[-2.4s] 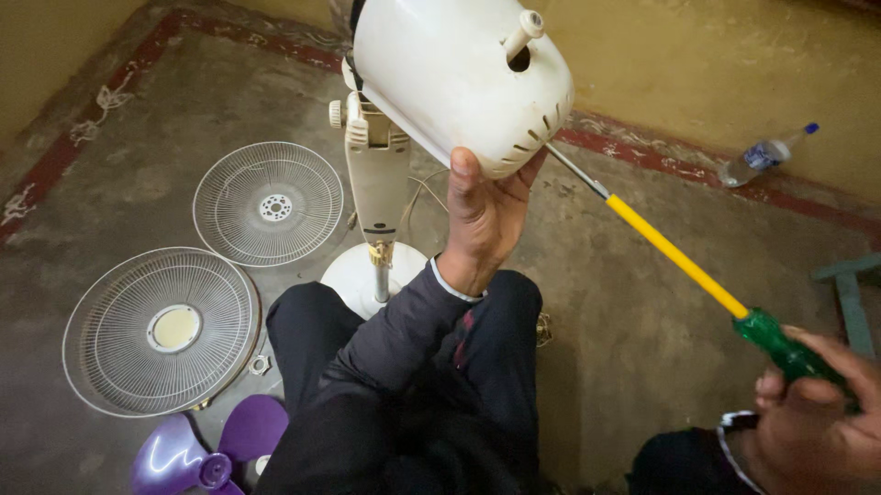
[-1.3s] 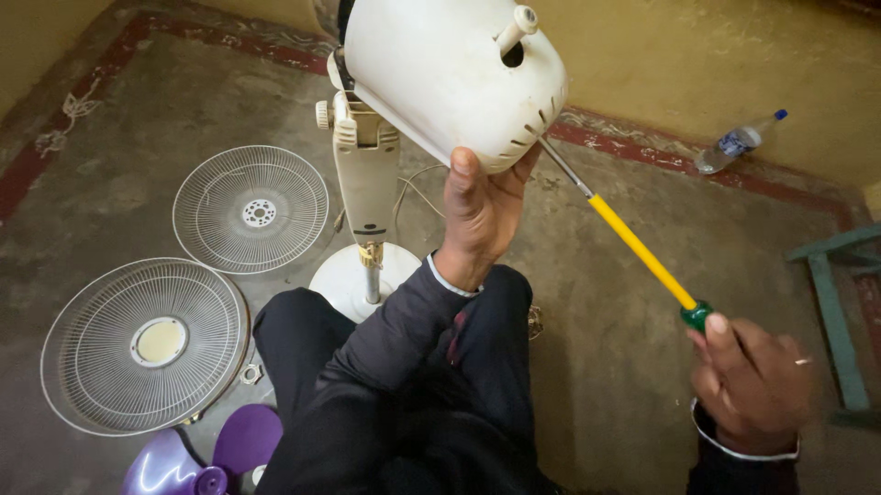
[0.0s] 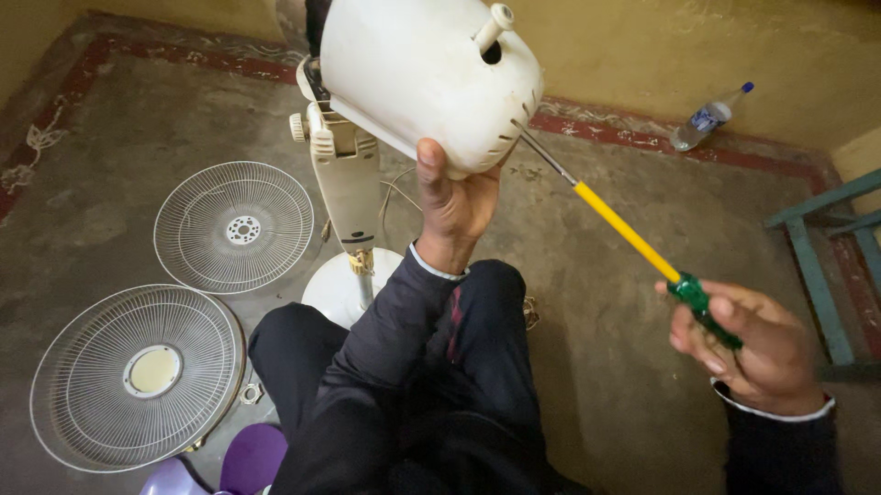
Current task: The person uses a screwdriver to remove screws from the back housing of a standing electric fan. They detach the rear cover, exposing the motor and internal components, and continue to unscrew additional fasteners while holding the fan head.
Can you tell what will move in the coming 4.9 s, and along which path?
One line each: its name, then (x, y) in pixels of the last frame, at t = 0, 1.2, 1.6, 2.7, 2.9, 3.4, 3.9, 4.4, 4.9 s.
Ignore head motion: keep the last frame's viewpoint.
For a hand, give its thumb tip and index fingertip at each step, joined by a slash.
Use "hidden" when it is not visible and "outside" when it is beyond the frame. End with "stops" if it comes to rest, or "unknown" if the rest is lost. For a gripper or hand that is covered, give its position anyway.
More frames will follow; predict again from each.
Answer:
yellow screwdriver with green handle: (626, 234) (645, 239) (649, 236) (649, 232) (648, 233) (656, 233) (644, 237) stops
white plastic fan motor cover: (429, 76) (439, 80) (439, 77) (439, 79) (443, 79) (440, 79) (439, 82) (444, 86) (446, 86)
right hand: (722, 315)/(687, 282) (721, 317)/(723, 286) (711, 316)/(739, 315) (763, 302)/(734, 266) (733, 300)/(733, 268) (774, 313)/(746, 274) (701, 316)/(737, 285) (726, 312)/(698, 286) (738, 317)/(720, 284)

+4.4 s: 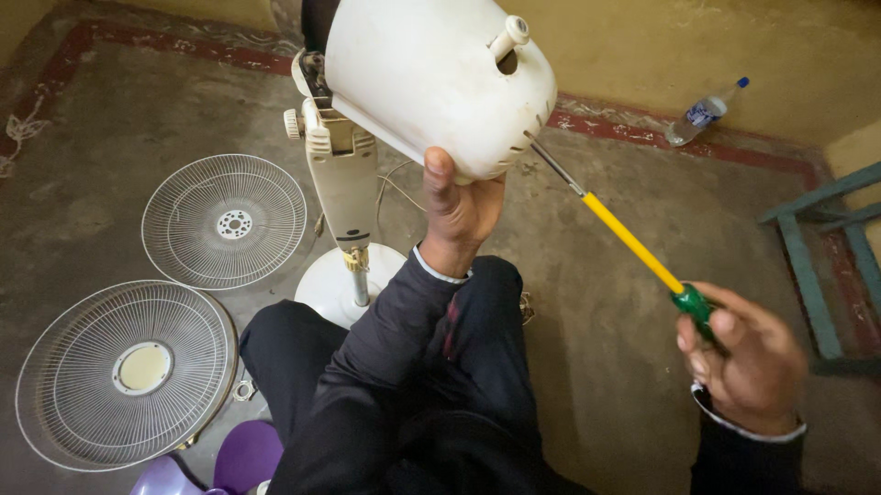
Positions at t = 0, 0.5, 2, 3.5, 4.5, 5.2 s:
yellow screwdriver with green handle: (632, 242) (636, 239) (661, 240) (643, 255) (650, 255) (653, 258)
white plastic fan motor cover: (439, 83) (441, 82) (443, 83) (458, 90) stops
left hand: (433, 162)/(458, 92) (434, 164)/(458, 94) (441, 168)/(470, 92) (447, 181)/(483, 110) (435, 176)/(483, 104) (437, 174)/(499, 95)
right hand: (722, 312)/(694, 285) (734, 317)/(716, 284) (722, 322)/(758, 315) (707, 328)/(708, 309) (695, 323)/(713, 316) (695, 329)/(711, 321)

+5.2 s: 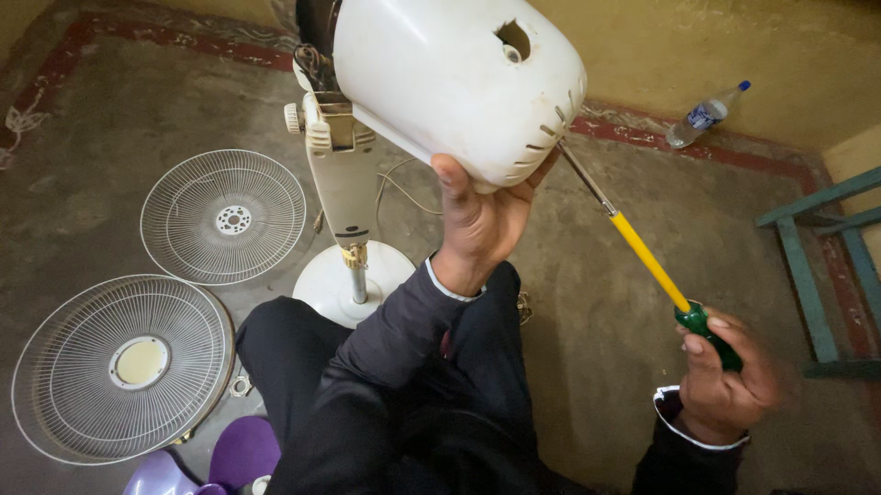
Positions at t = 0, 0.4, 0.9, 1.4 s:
yellow screwdriver with green handle: (650, 260) (658, 259) (666, 291) (681, 319)
white plastic fan motor cover: (458, 85) (488, 90) (527, 113) (563, 134)
left hand: (434, 172)/(499, 92) (469, 180)/(513, 112) (514, 211)/(551, 153) (539, 232)/(575, 163)
right hand: (690, 332)/(706, 325) (689, 330)/(704, 323) (698, 344)/(709, 332) (731, 376)/(731, 366)

